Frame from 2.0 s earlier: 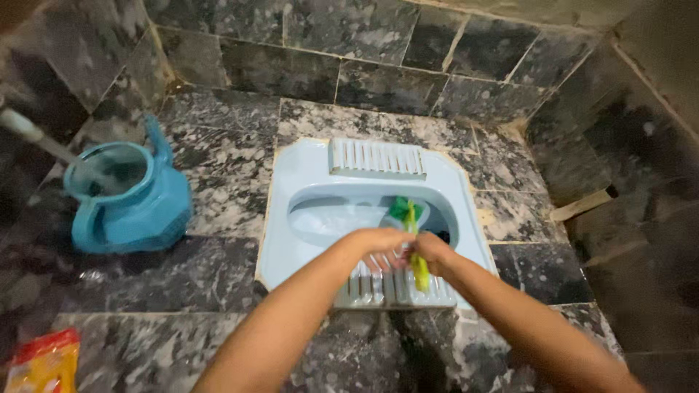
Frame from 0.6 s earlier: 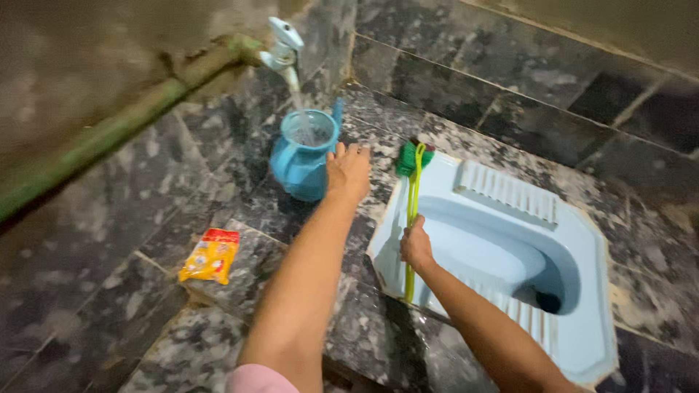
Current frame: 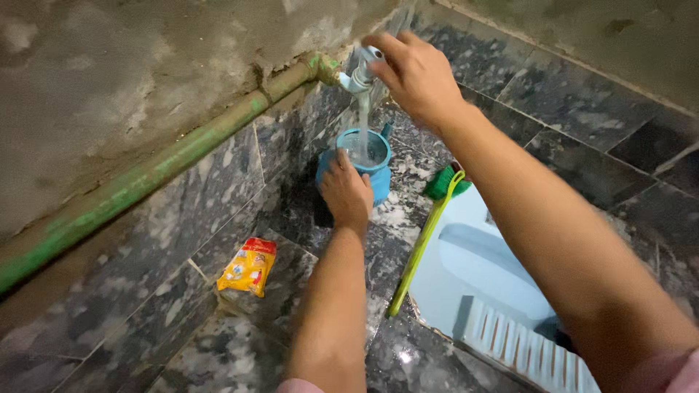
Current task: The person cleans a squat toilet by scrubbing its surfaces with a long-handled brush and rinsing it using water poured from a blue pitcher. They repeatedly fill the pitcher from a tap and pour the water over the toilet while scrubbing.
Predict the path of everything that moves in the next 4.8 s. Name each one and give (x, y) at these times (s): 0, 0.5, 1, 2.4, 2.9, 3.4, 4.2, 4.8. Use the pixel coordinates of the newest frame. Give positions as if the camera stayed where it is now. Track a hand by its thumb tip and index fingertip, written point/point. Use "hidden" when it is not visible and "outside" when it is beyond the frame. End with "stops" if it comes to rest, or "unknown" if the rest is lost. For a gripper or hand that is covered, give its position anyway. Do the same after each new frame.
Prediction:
blue plastic pitcher: (362, 169) (364, 169) (365, 167) (411, 219) (406, 214) (450, 217) (502, 247) (509, 259)
long-handled green toilet brush: (428, 235) (428, 235) (428, 235) (417, 242) (453, 254) (540, 262) (626, 323) (662, 368)
left hand: (366, 176)/(338, 150) (375, 174)/(336, 161) (382, 171)/(360, 166) (443, 206)/(422, 188) (442, 205)/(416, 189) (502, 213)/(481, 197) (565, 255)/(550, 237) (580, 272)/(565, 251)
right hand: (375, 63)/(372, 40) (367, 68)/(377, 51) (426, 58)/(432, 55) (444, 196)/(444, 194) (454, 236)/(451, 237) (528, 259)/(543, 262) (621, 323)/(644, 324) (662, 367)/(664, 381)

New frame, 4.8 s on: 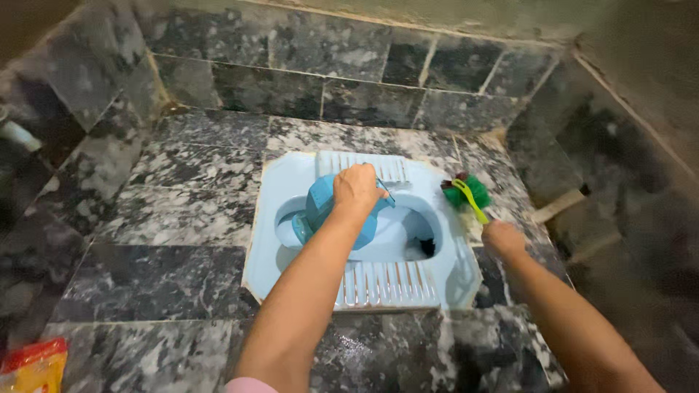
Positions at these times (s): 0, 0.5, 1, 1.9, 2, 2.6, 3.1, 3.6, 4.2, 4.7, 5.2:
blue plastic pitcher: (336, 213) (360, 223) (376, 275) (334, 392) (320, 390) (229, 369) (153, 391) (180, 378) (291, 337) (410, 317) (491, 287)
long-handled green toilet brush: (488, 226) (503, 261) (518, 314) (489, 355) (476, 355) (415, 361) (318, 363) (338, 387) outside outside (608, 392)
left hand: (385, 195)/(368, 183) (410, 218)/(394, 203) (430, 259)/(408, 237) (397, 349)/(379, 337) (387, 348)/(366, 334) (300, 334)/(294, 319) (238, 344)/(216, 330) (264, 346)/(250, 325) (360, 324)/(363, 312) (481, 308)/(479, 309) (561, 297)/(558, 300)
right hand: (485, 227)/(492, 235) (502, 242)/(498, 252) (496, 310)/(510, 296) (492, 371)/(494, 342) (479, 372)/(483, 343) (409, 364)/(419, 336) (298, 346)/(320, 331) outside/(339, 364) outside outside/(602, 391) outside/(639, 381)

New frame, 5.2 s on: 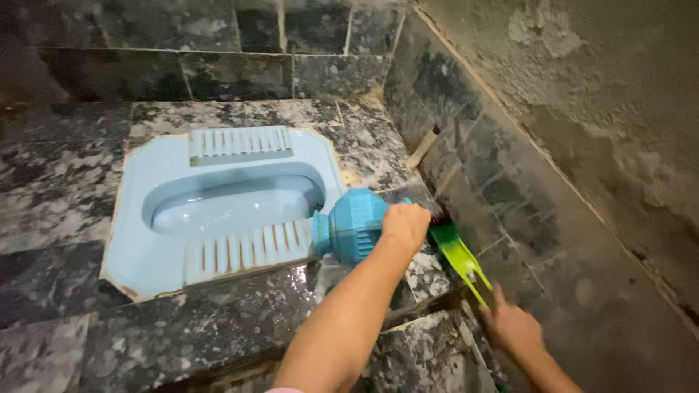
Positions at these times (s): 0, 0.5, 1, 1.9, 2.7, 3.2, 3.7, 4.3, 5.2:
blue plastic pitcher: (358, 226) (329, 199) (309, 163) (323, 153) (322, 128) (357, 64) (274, 80) (216, 117) (89, 146)
long-handled green toilet brush: (486, 300) (427, 238) (426, 193) (458, 207) (444, 207) (413, 147) (394, 134) (352, 127) (256, 130)
left hand: (416, 222)/(416, 226) (382, 187)/(382, 191) (353, 156)/(357, 157) (370, 142)/(368, 140) (367, 109)/(368, 113) (396, 97)/(393, 101) (312, 79)/(310, 76) (241, 101)/(222, 100) (107, 122)/(87, 129)
right hand: (484, 309)/(501, 284) (430, 238)/(440, 221) (417, 188)/(435, 181) (448, 214)/(455, 189) (440, 226)/(446, 198) (414, 159)/(419, 138) (393, 146)/(394, 143) (353, 145)/(361, 126) (252, 141)/(255, 127)

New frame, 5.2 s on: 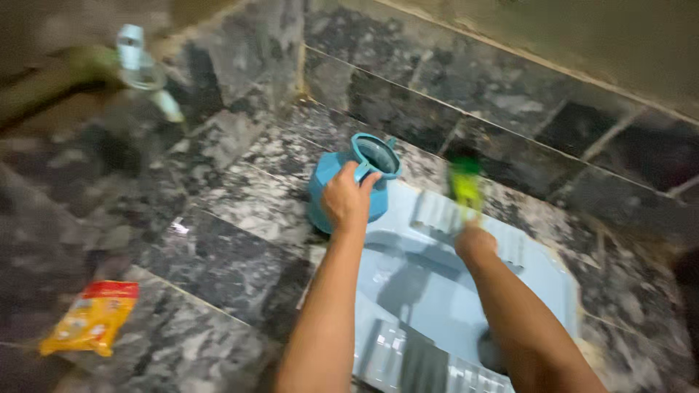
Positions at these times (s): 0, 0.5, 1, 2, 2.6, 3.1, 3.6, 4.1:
blue plastic pitcher: (349, 186) (297, 186) (288, 173) (300, 179) (279, 173) stops
long-handled green toilet brush: (471, 218) (421, 210) (412, 250) (412, 281) (377, 313) (400, 290) (576, 340) (615, 354)
left hand: (379, 174)/(358, 170) (303, 184)/(286, 185) (301, 174)/(283, 175) (303, 183)/(295, 187) (278, 171)/(272, 174) (281, 179)/(261, 181) (269, 182)/(263, 187) (274, 180)/(270, 188)
right hand: (460, 227)/(471, 214) (405, 209)/(422, 184) (408, 268)/(418, 237) (397, 289)/(413, 256) (373, 341)/(386, 304) (389, 306)/(407, 272) (589, 364)/(557, 315) (603, 368)/(618, 344)

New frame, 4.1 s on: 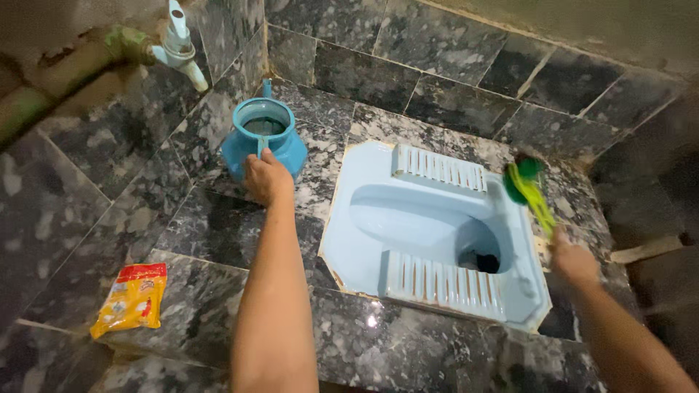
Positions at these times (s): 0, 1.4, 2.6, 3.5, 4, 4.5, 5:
blue plastic pitcher: (263, 142) (278, 141) (187, 161) (207, 182) (176, 192) (206, 181) (206, 181)
long-handled green toilet brush: (554, 235) (367, 205) (272, 249) (272, 249) (272, 249) (302, 231) (312, 239)
pale blue tap handle: (177, 19) (177, 19) (136, 24) (151, 22) stops
left hand: (265, 148)/(261, 158) (293, 149)/(287, 152) (211, 164)/(214, 171) (202, 177)/(199, 176) (245, 164)/(245, 164) (288, 215)/(289, 191) (295, 196)/(300, 175)
right hand: (548, 243)/(555, 224) (357, 207)/(369, 184) (156, 17)/(127, 23) (232, 139)/(242, 142) (308, 172)/(304, 172) (325, 244)/(305, 233) (341, 208)/(335, 198)

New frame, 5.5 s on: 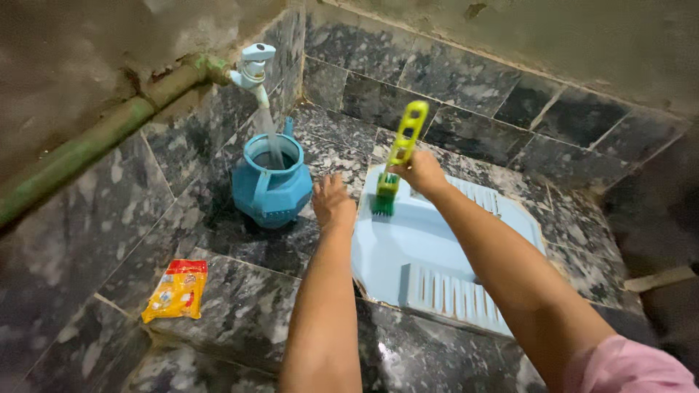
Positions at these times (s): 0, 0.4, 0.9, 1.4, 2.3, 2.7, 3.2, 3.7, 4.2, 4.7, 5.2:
blue plastic pitcher: (272, 183) (272, 183) (272, 183) (272, 183) (272, 183) (272, 183) (377, 199) (410, 200) (422, 190) (415, 216) (475, 165)
long-handled green toilet brush: (399, 159) (456, 164) (458, 171) (434, 138) (380, 106) (436, 108) (502, 154) (531, 200) (507, 207) (538, 198) (594, 189)
left hand: (343, 190)/(341, 175) (284, 179)/(279, 163) (279, 117)/(244, 78) (274, 35)/(230, 34) (292, 33)/(272, 35) (245, 156)/(230, 169) (367, 176)/(347, 167) (433, 205)/(421, 194) (440, 212)/(436, 203) (422, 242)/(415, 226) (472, 190)/(470, 191)
right hand: (390, 170)/(395, 162) (430, 169)/(427, 175) (422, 177)/(417, 178) (397, 157)/(401, 158) (365, 131)/(370, 128) (398, 137)/(399, 126) (452, 172)/(444, 168) (462, 211)/(459, 202) (449, 217)/(454, 207) (467, 199)/(471, 188) (502, 195)/(506, 182)

